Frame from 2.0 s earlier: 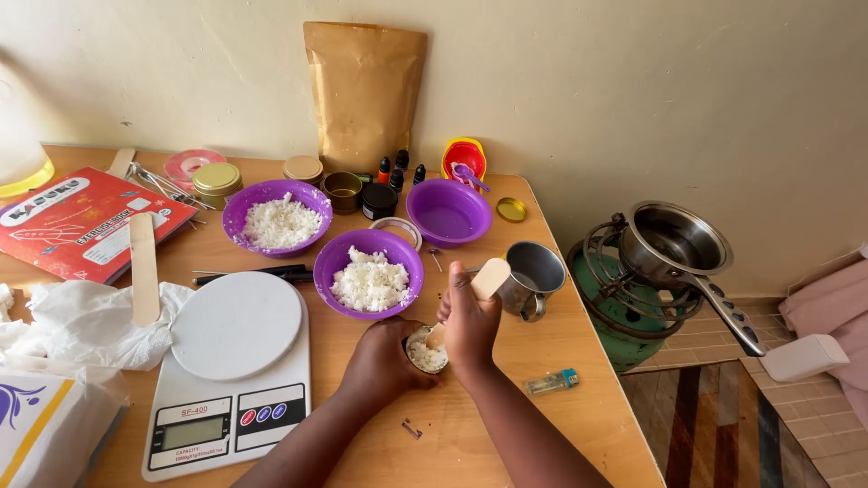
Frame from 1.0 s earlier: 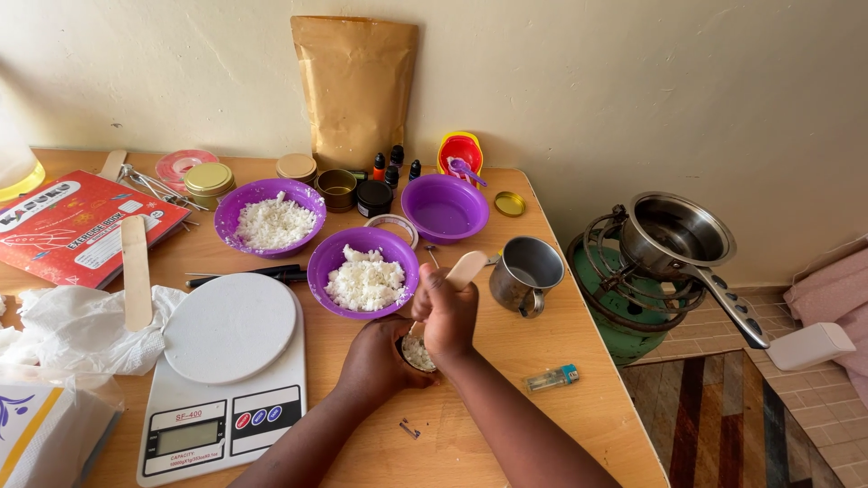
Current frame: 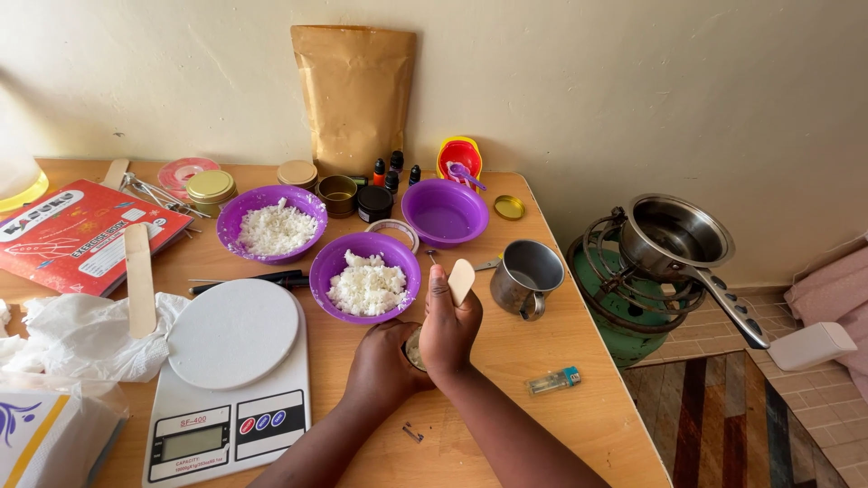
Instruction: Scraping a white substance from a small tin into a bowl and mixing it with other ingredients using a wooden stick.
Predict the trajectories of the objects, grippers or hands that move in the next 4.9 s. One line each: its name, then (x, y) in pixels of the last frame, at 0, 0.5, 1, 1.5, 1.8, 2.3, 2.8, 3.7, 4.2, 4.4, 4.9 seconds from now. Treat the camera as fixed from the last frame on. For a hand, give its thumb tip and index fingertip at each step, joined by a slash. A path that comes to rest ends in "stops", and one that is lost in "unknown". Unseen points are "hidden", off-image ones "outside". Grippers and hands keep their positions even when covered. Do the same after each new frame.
small gold metal tin: (414, 351) (426, 350) stops
flat wooden stick: (448, 301) (459, 289) (474, 305) (480, 304) (469, 310) (473, 307) (455, 299) (468, 303) (460, 296) (455, 300) (471, 308)
left hand: (439, 375)/(411, 361) (440, 384)/(428, 345) (448, 399)/(413, 331) (426, 387)/(430, 333) (439, 392)/(420, 329) (435, 386)/(420, 336) (432, 388)/(421, 362) (434, 386)/(428, 360) (434, 388)/(425, 360) (436, 388)/(423, 358) (434, 389)/(419, 366)
right hand: (439, 272)/(435, 310) (446, 263)/(457, 301) (464, 273)/(464, 315) (478, 270)/(473, 309) (458, 283)/(456, 325) (463, 271)/(465, 315) (443, 270)/(446, 310) (462, 273)/(463, 310) (451, 268)/(455, 302) (444, 271)/(449, 306) (464, 276)/(466, 312)

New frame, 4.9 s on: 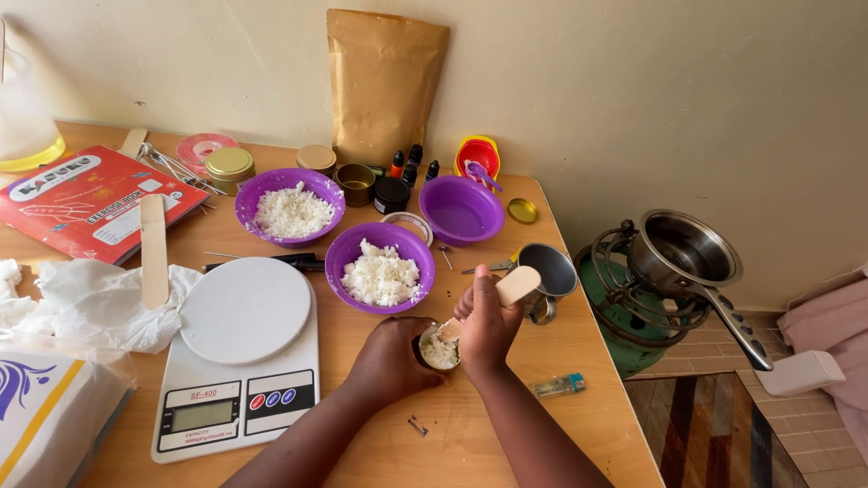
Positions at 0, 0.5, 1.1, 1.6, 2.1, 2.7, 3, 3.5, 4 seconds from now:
small gold metal tin: (438, 347) (439, 346) (439, 346) (435, 348) (440, 351) (393, 270) (382, 243) stops
flat wooden stick: (488, 305) (488, 299) (480, 299) (458, 297) (477, 306) (476, 298) (453, 282) (451, 292) (452, 297)
left hand: (444, 382)/(430, 358) (446, 381)/(434, 353) (447, 383)/(434, 353) (449, 382)/(435, 351) (446, 387)/(439, 349) (400, 297)/(388, 238) (359, 258)/(396, 214) (358, 261)/(393, 232) (363, 260)/(396, 234)
right hand: (483, 272)/(482, 309) (483, 269)/(480, 308) (468, 273)/(471, 311) (439, 290)/(454, 321) (458, 299)/(466, 330) (485, 300)/(450, 280) (445, 286)/(431, 267) (443, 289)/(431, 280) (442, 302)/(430, 294)

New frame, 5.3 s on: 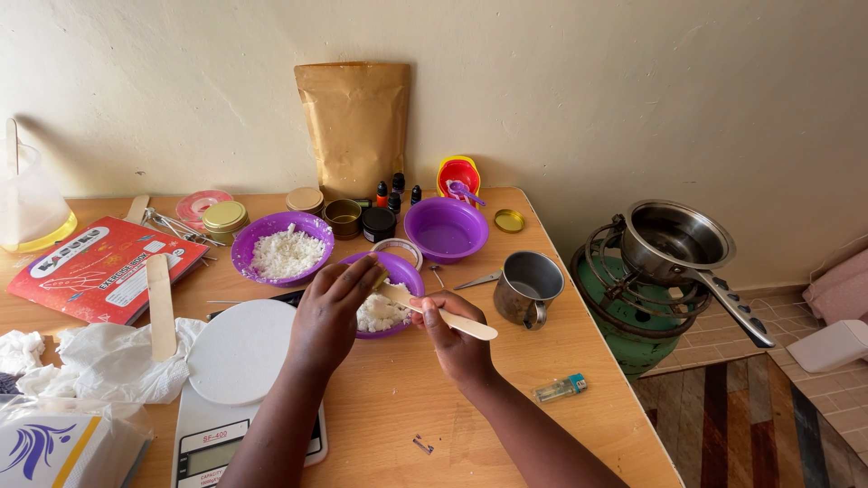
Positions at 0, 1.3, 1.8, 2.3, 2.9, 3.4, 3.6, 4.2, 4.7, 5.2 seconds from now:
small gold metal tin: (373, 278) (368, 278) (362, 275) (360, 280) (372, 281) (367, 275) (370, 277) (364, 281) (347, 274) (344, 272)
flat wooden stick: (435, 312) (436, 310) (420, 325) (406, 339) (442, 300) (447, 302) (441, 307) (402, 354) (405, 352) (398, 338)
left hand: (355, 289)/(381, 268) (358, 282)/(376, 264) (347, 286)/(365, 260) (342, 295)/(363, 259) (359, 288)/(381, 269) (354, 283)/(370, 262) (360, 285)/(377, 266) (351, 288)/(372, 266) (338, 290)/(350, 258) (341, 296)/(331, 246)
right hand: (424, 304)/(411, 311) (425, 301)/(418, 311) (412, 325)/(400, 320) (395, 337)/(386, 332) (436, 282)/(415, 292) (437, 290)/(426, 300) (430, 291)/(418, 307) (389, 344)/(394, 352) (391, 339)/(385, 336) (387, 340)/(377, 332)

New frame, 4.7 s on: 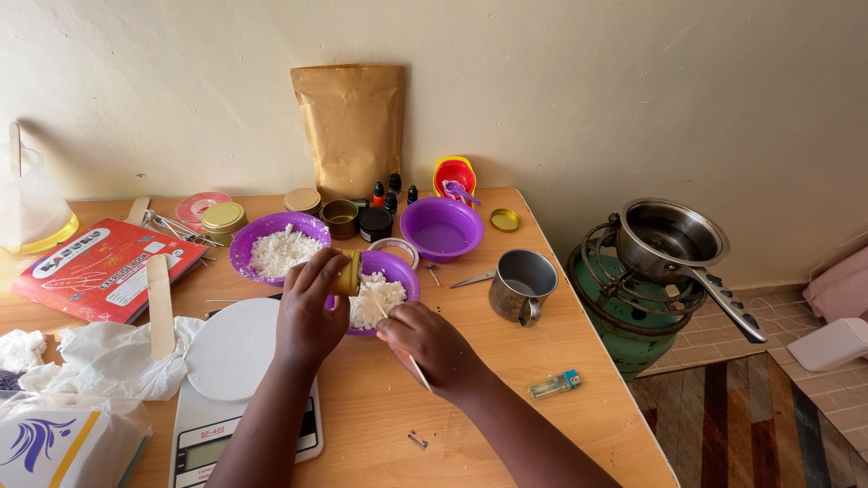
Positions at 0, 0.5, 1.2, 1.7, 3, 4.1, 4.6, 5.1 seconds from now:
small gold metal tin: (345, 272) (341, 270) (368, 285) (355, 275) (351, 272) (357, 274) stops
flat wooden stick: (400, 348) (393, 334) (410, 326) (425, 313) (422, 330) (423, 314) (420, 309) (442, 299)
left hand: (335, 288)/(347, 257) (339, 294)/(328, 244) (363, 304)/(364, 257) (347, 293)/(358, 248) (343, 290)/(365, 253) (344, 293)/(363, 255) (347, 296)/(360, 258) (347, 286)/(366, 262)
right hand: (387, 335)/(381, 332) (382, 336)/(373, 328) (389, 336)/(390, 311) (407, 317)/(414, 307) (403, 331)/(407, 322) (406, 314)/(405, 311) (395, 323)/(400, 298) (436, 283)/(420, 291)

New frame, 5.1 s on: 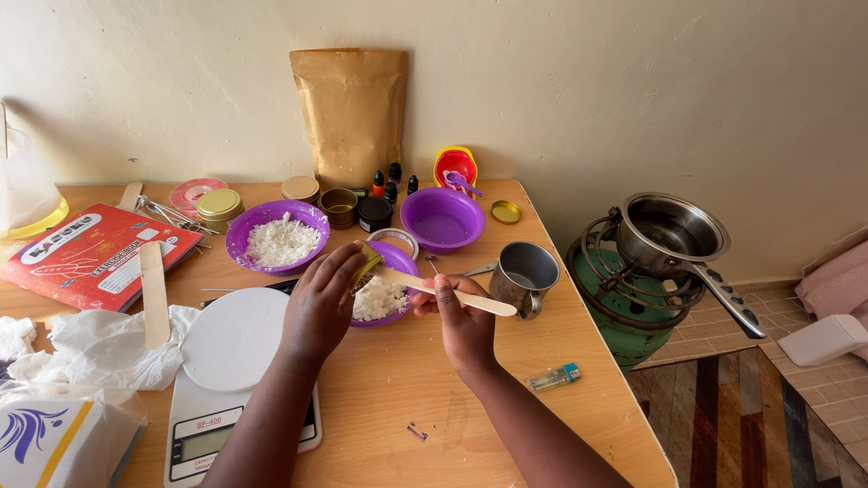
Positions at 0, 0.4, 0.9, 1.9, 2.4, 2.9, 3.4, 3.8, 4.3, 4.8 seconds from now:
small gold metal tin: (362, 267) (367, 265) (366, 266) (348, 254) (420, 368) (420, 364) (420, 361) (419, 362) (408, 366) (411, 367)
flat wooden stick: (445, 291) (436, 297) (441, 295) (456, 271) (490, 284) (429, 322) (461, 320) (454, 341) (433, 369) (432, 351)
left hand: (348, 277)/(367, 253) (352, 276)/(370, 253) (355, 275)/(371, 255) (366, 272)/(328, 236) (418, 403)/(424, 355) (427, 402)/(424, 350) (430, 397)/(421, 346) (426, 396)/(423, 354) (424, 379)/(404, 371) (420, 385)/(408, 368)
right hand: (439, 276)/(423, 283) (425, 282)/(411, 295) (432, 278)/(416, 286) (471, 267)/(448, 254) (519, 256)/(482, 276) (424, 300)/(413, 320) (457, 285)/(460, 326) (438, 313)/(440, 356) (404, 350)/(429, 375) (404, 333)/(425, 361)

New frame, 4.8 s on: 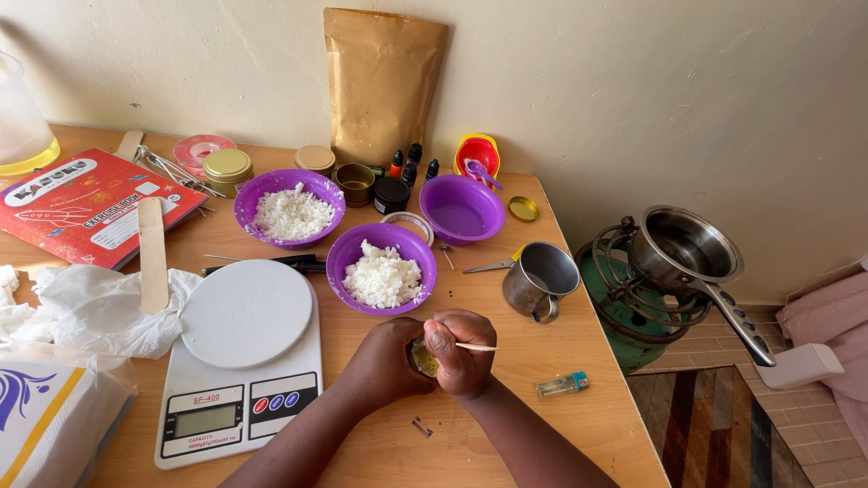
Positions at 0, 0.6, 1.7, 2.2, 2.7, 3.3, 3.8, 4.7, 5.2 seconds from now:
flat wooden stick: (457, 346) (480, 308) (477, 319) (474, 323) (484, 343) (455, 347) (490, 321) (484, 326) (501, 327)
left hand: (433, 377)/(421, 359) (435, 389)/(432, 355) (436, 394)/(437, 349) (440, 391)/(435, 352) (439, 385)/(429, 340) (435, 374)/(419, 352) (441, 386)/(430, 338) (439, 394)/(437, 348) (441, 395)/(427, 341)
right hand: (431, 324)/(447, 355) (466, 279)/(471, 315) (454, 307)/(459, 337) (443, 317)/(457, 347) (460, 317)/(463, 353) (428, 326)/(444, 356) (470, 304)/(476, 336) (460, 312)/(463, 343) (476, 307)/(479, 341)

